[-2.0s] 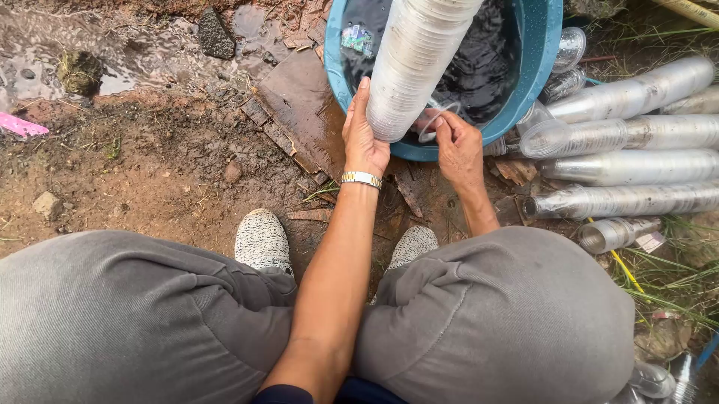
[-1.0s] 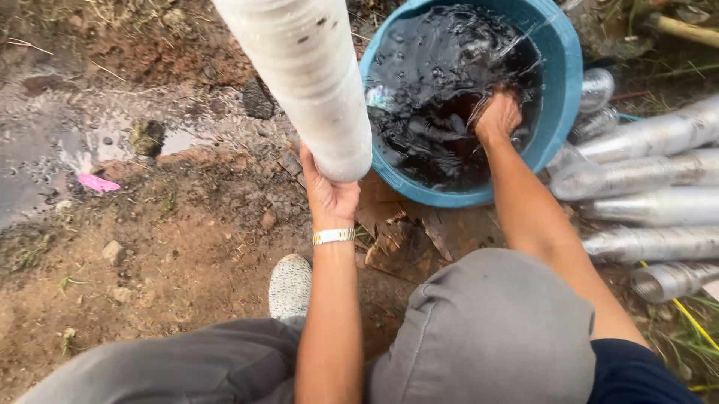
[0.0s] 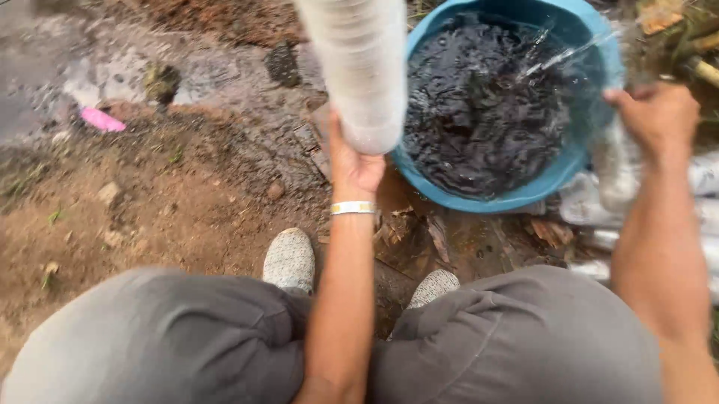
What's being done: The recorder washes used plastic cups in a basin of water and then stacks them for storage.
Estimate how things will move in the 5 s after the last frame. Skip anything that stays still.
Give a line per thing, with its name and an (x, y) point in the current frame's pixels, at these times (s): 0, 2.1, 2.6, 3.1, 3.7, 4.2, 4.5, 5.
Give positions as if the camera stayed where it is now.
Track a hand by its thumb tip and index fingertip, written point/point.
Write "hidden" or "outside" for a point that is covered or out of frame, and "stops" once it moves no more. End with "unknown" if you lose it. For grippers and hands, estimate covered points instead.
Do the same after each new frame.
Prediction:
tall stack of plastic cups: (362, 70) (331, 93) (327, 82) (337, 80) (361, 97) (407, 86) (446, 104) (416, 84)
blue plastic basin: (503, 99) hidden (469, 73) (485, 83) (504, 105) stops
clear plastic cup: (615, 163) hidden (553, 168) (540, 196) (496, 262) (650, 314) (645, 251) (586, 138)
clear plastic cup: hidden (458, 208) (458, 208) (458, 208) (455, 202) (652, 227) (614, 163) (473, 106)
left hand: (333, 112)/(353, 95) (294, 118)/(304, 86) (302, 114)/(315, 87) (310, 111)/(324, 85) (328, 113)/(342, 89) (376, 101)/(395, 83) (419, 117)/(430, 97) (385, 120)/(392, 99)

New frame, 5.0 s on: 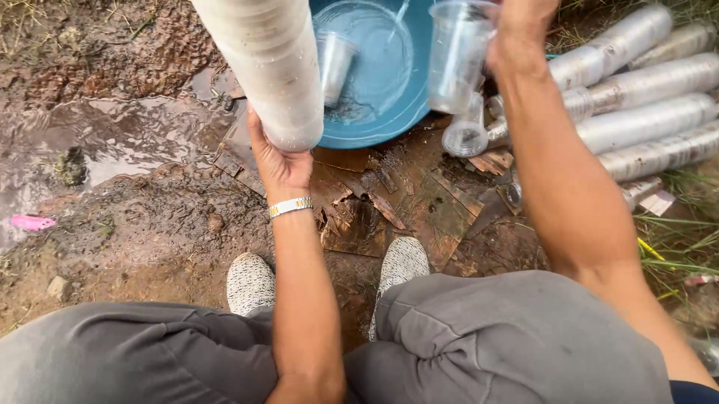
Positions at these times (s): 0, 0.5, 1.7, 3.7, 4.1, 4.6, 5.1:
tall stack of plastic cups: (270, 67) (284, 72) (282, 53) (251, 17) (272, 7) (321, 1) (330, 62)
clear plastic cup: (455, 56) (352, 100) stops
clear plastic cup: (465, 130) (466, 129) (519, 97) outside outside hidden hidden
left hand: (252, 111)/(260, 90) (269, 106)/(281, 87) (274, 100)/(291, 79) (255, 110)/(266, 87) (259, 113)/(274, 93) (273, 118)/(282, 112) (276, 116)/(283, 108)
right hand: outside (458, 141)/(461, 153) (546, 119)/(549, 115) outside outside unknown

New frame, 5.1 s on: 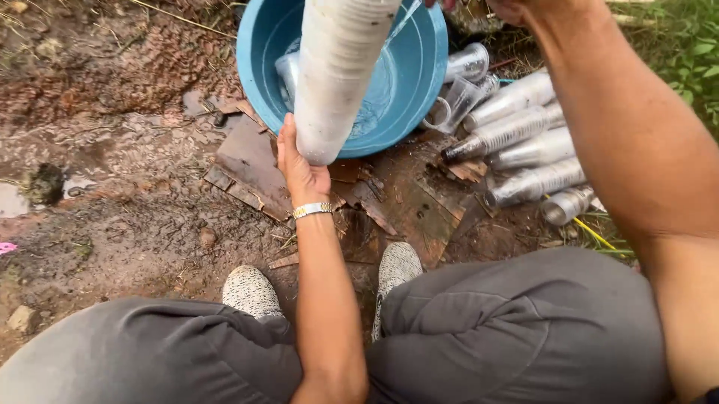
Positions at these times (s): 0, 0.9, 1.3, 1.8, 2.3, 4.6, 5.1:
tall stack of plastic cups: (337, 73) (320, 83) (324, 83) (316, 96) (316, 95) (318, 73) (334, 65)
clear plastic cup: (456, 105) (480, 96) (465, 129) (465, 136) (489, 115) hidden outside
right hand: outside/(430, 18) (506, 85)/(504, 87) (483, 111)/(482, 110) (496, 121)/(494, 121) (526, 100)/(523, 91) unknown

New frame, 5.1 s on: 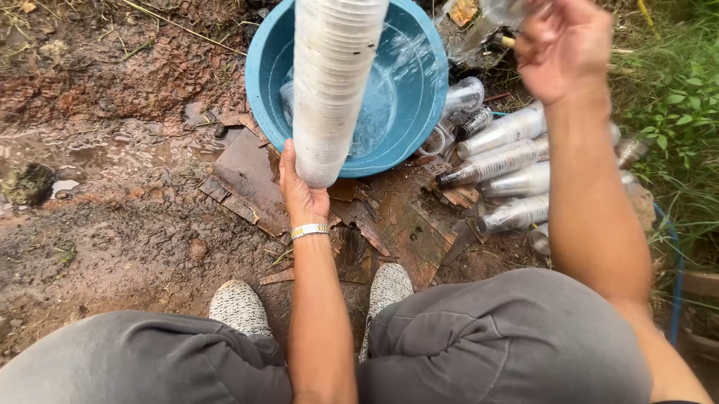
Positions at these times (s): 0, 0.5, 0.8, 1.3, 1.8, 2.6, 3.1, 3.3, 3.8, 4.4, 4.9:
tall stack of plastic cups: (331, 84) (376, 87) (396, 91) (364, 108) (308, 95) (286, 90) (272, 97) (276, 92) (338, 80) (354, 90) (266, 88)
clear plastic cup: hidden hidden hidden hidden (474, 148) (478, 91) (466, 53) (461, 37) (528, 4) hidden hidden
left hand: (287, 145)/(291, 138) (306, 149)/(305, 145) (310, 148)/(308, 149) (308, 148)/(311, 141) (296, 157)/(303, 141) (279, 154)/(289, 139) (268, 159)/(278, 141) (271, 157)/(281, 140) (293, 154)/(299, 143) (302, 154)/(308, 144) (273, 170)/(282, 157)
right hand: outside/(558, 7) outside outside/(510, 29) (458, 56)/(455, 72) (471, 143)/(471, 134) (472, 85)/(493, 65) unknown

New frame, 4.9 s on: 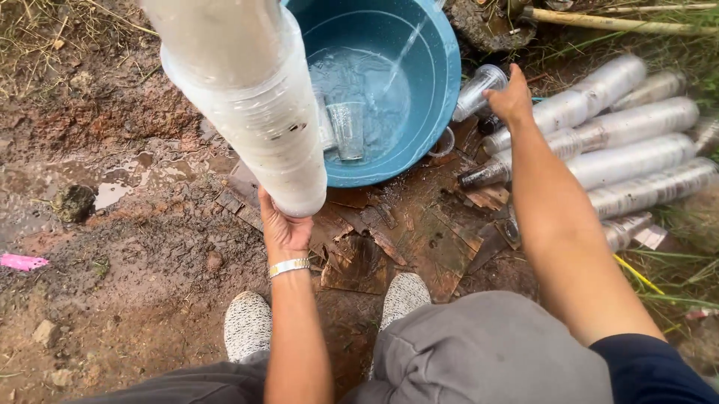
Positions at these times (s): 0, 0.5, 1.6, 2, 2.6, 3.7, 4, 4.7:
tall stack of plastic cups: (253, 101) (254, 96) (249, 94) (256, 107) (274, 116) (279, 122) (279, 123) (273, 125)
clear plastic cup: (477, 92) (477, 92) (541, 86) (503, 104) (476, 145) (479, 145) (476, 144) (483, 149)
left hand: (264, 185)/(277, 169) (270, 178)/(282, 162) (269, 169)/(280, 151) stops
right hand: (485, 92)/(515, 64) (489, 102)/(489, 94) (576, 86)/(581, 79) (535, 111)/(535, 110) (485, 150)/(484, 149) (500, 147)/(495, 146) (505, 144)/(505, 137) (509, 141)/(532, 123)

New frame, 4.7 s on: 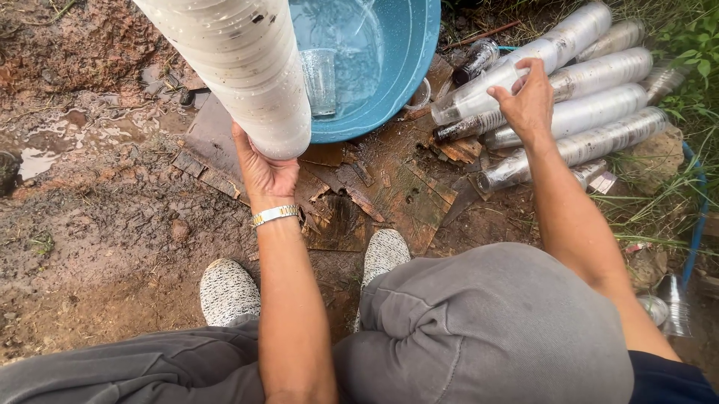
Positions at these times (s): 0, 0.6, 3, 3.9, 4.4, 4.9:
tall stack of plastic cups: (242, 70) (241, 69) (252, 50) (317, 2) (275, 37) (236, 54)
clear plastic cup: (319, 81) (319, 81) (319, 81) (319, 81) (319, 81) (340, 62)
clear plastic cup: (470, 99) (463, 77) hidden hidden hidden hidden
left hand: (238, 122)/(251, 99) (236, 125)/(248, 102) (229, 124)/(242, 104) (250, 126)/(256, 121) (222, 131)/(227, 120) (203, 140)/(215, 123)
right hand: (491, 90)/(514, 72) (475, 90)/(480, 89) unknown

